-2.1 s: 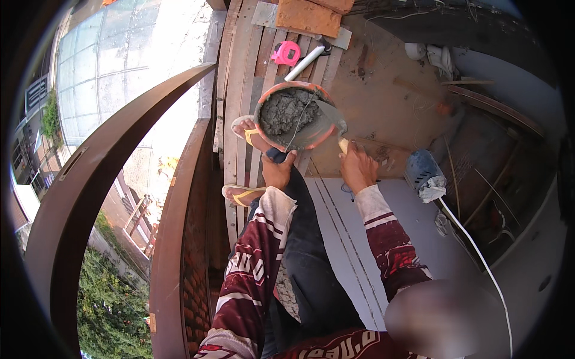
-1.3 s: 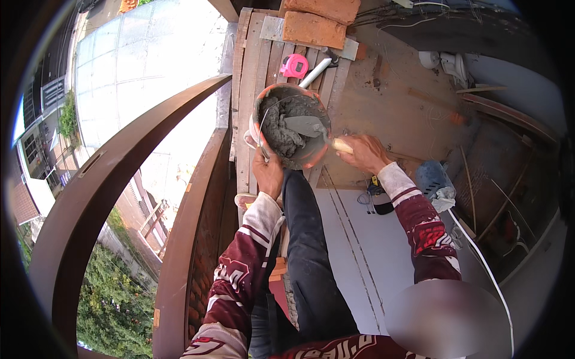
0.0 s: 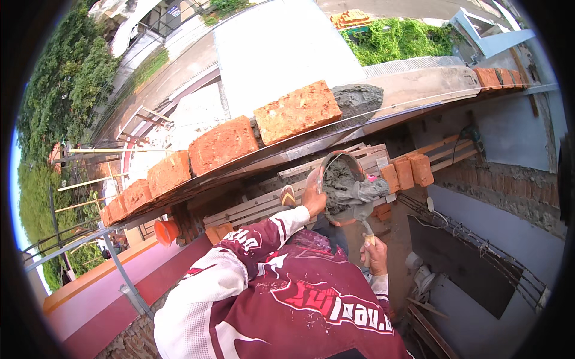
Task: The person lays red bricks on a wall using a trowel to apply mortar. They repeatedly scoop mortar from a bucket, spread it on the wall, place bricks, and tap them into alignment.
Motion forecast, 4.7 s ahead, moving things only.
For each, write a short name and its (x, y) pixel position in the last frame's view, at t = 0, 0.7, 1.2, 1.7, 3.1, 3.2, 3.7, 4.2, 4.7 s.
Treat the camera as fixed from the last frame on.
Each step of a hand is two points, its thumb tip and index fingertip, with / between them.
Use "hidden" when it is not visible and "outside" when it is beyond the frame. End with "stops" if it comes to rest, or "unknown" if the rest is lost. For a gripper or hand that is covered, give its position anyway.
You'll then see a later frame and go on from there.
orange mortar bucket: (340, 188) (318, 190) (308, 188) (315, 193) (328, 181) (330, 183) (353, 176) (363, 181) (354, 179)
wooden-handled trowel: (365, 217) (241, 2) (427, 177) (398, 238) (331, 209) (334, 207) (373, 190) (364, 213) (383, 198)
left hand: (323, 193)/(323, 191) (309, 200)/(306, 194) (300, 199)/(297, 195) (303, 205)/(302, 201) (306, 187)/(306, 186) (307, 189)/(308, 188) (331, 183)/(332, 181) (339, 187)/(339, 183) (335, 192)/(334, 187)
right hand: (366, 242)/(363, 238) (243, 74)/(266, 26) (396, 207)/(408, 195) (388, 258)/(395, 252) (335, 218)/(337, 216) (338, 216)/(340, 212) (379, 202)/(383, 202) (366, 221)/(368, 219) (391, 209)/(390, 213)

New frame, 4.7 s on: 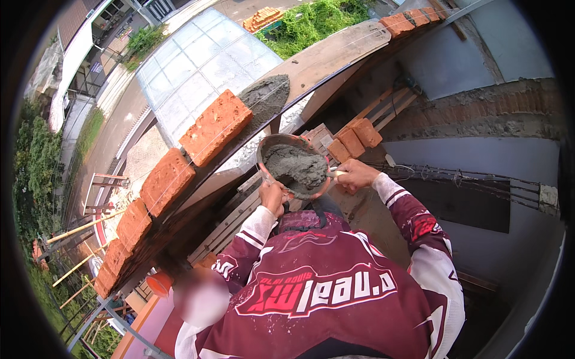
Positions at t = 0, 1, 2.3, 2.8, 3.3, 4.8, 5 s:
orange mortar bucket: (294, 166) (293, 159) (309, 149) (304, 158) (300, 160) (316, 144) (310, 148)
wooden-handled trowel: (325, 172) (311, 136) (340, 155) (340, 101) (356, 48) (347, 150) (348, 112)
left hand: (281, 185)/(279, 181) (288, 179)/(286, 178) (303, 170)/(300, 168) (301, 178)/(295, 175) (297, 180)/(293, 178) (306, 165)/(303, 162) (303, 168)/(301, 167)
right hand: (337, 179)/(339, 184) (336, 138)/(335, 132) (348, 159)/(351, 159) (364, 102)/(368, 103) (369, 59)/(365, 49) (354, 154)/(357, 157) (368, 114)/(374, 117)

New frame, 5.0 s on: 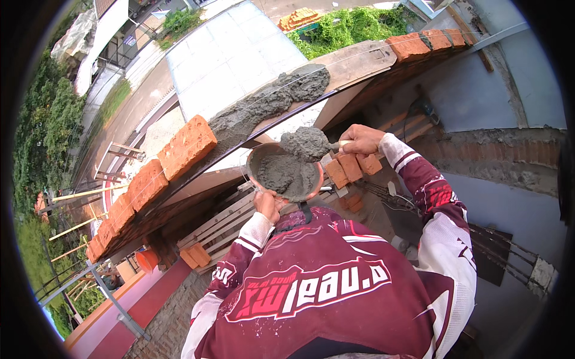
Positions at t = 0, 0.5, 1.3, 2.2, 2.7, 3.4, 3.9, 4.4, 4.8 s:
orange mortar bucket: (285, 172) (271, 180) (292, 168) (296, 168) (266, 183) (289, 169) (304, 157) (309, 161) (315, 159)
wooden-handled trowel: (322, 145) (366, 63) (313, 189) (332, 148) (386, 54) (301, 157) (319, 180) (339, 155) (317, 185)
left hand: (273, 192)/(272, 190) (266, 197)/(263, 195) (280, 177)/(277, 181) (281, 187)/(280, 185) (260, 202)/(260, 200) (274, 186)/(272, 189) (289, 171)/(288, 172) (287, 168)/(285, 170) (294, 163)/(295, 162)
right hand: (343, 150)/(351, 154) (379, 73)/(377, 64) (315, 193)/(320, 191) (351, 154)/(357, 156) (400, 64)/(400, 59) (309, 169)/(312, 163) (318, 187)/(323, 185) (342, 176)/(345, 167) (321, 190)/(325, 191)

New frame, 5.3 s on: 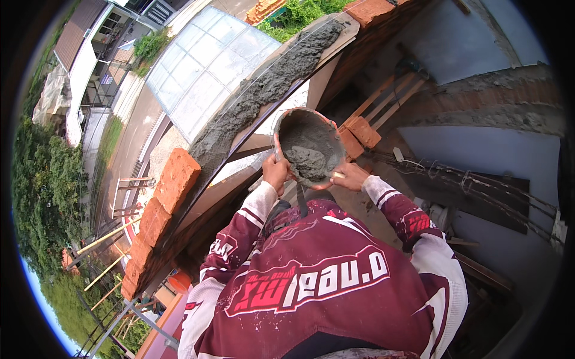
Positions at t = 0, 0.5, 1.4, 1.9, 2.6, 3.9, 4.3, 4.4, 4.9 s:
orange mortar bucket: (309, 147) (297, 161) (260, 188) (250, 195) (231, 221) (238, 211) (237, 210) (237, 210) (245, 210)
wooden-handled trowel: (329, 173) (343, 98) (360, 32) (318, 66) (320, 80) (260, 139) (239, 95) (223, 109) (303, 40)
left hand: (287, 163)/(286, 160) (282, 180)/(281, 178) (258, 209)/(259, 208) (250, 212)/(253, 211) (226, 235)/(231, 236) (227, 222)/(230, 225) (230, 225)/(232, 225) (230, 226)/(231, 226) (236, 225)/(238, 226)
right hand: (332, 180)/(337, 179) (354, 115)/(357, 125) (367, 25)/(364, 39) (324, 62)/(325, 79) (333, 91)/(326, 99) (272, 159)/(283, 152) (273, 115)/(271, 108) (254, 118)/(249, 112) (329, 50)/(325, 43)

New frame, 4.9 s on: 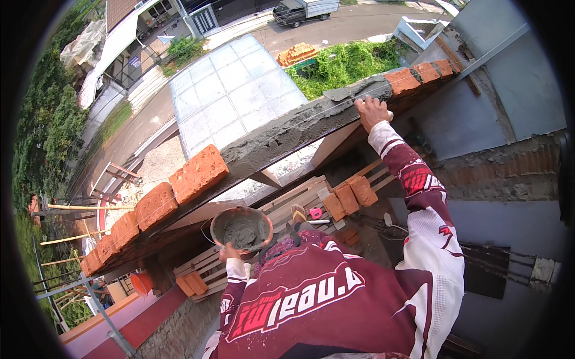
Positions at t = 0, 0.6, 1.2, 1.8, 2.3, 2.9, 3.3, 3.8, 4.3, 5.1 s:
orange mortar bucket: (242, 231) (272, 214) (289, 200) (288, 196) (293, 188) (305, 201) (303, 203) (292, 207) (277, 220) (235, 236)
wooden-handled trowel: (346, 95) (386, 119) (299, 208) (307, 216) (312, 216) (315, 219) (316, 225) (310, 212) (360, 145) (407, 77)
left hand: (229, 242)/(230, 244) (258, 223)/(254, 222) (271, 203)/(272, 193) (286, 198)/(289, 188) (296, 185)/(295, 172) (291, 199)/(299, 187) (280, 203)/(281, 188) (270, 217)/(261, 201) (259, 234)/(253, 229) (224, 251)/(225, 254)
right hand: (363, 109)/(362, 103) (385, 145)/(389, 135) (306, 216)/(310, 211) (311, 222)/(311, 215) (318, 217)/(318, 218) (318, 222)/(324, 219) (322, 232)/(328, 234) (325, 219)/(329, 219) (377, 151)/(381, 156) (422, 95)/(420, 91)

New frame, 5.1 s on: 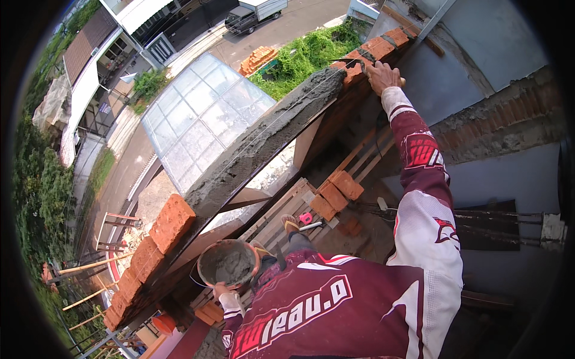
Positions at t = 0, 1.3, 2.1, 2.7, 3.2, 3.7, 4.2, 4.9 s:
wooden-handled trowel: (354, 61) (254, 268) (211, 181) (247, 151) (240, 244) (250, 267) (245, 204) (260, 193)
left hand: (221, 281)/(223, 282) (223, 285)/(210, 278) (234, 283)/(225, 280) (226, 285)/(223, 283) (223, 275)/(217, 268) (220, 281)/(211, 274) (226, 280)/(221, 276) (224, 281)/(214, 274)
right hand: (375, 77)/(372, 72) (256, 267)/(262, 262) (234, 181)/(236, 173) (275, 163)/(271, 154) (251, 252)/(254, 247) (257, 264)/(261, 257) (266, 202)/(270, 196) (283, 197)/(286, 188)

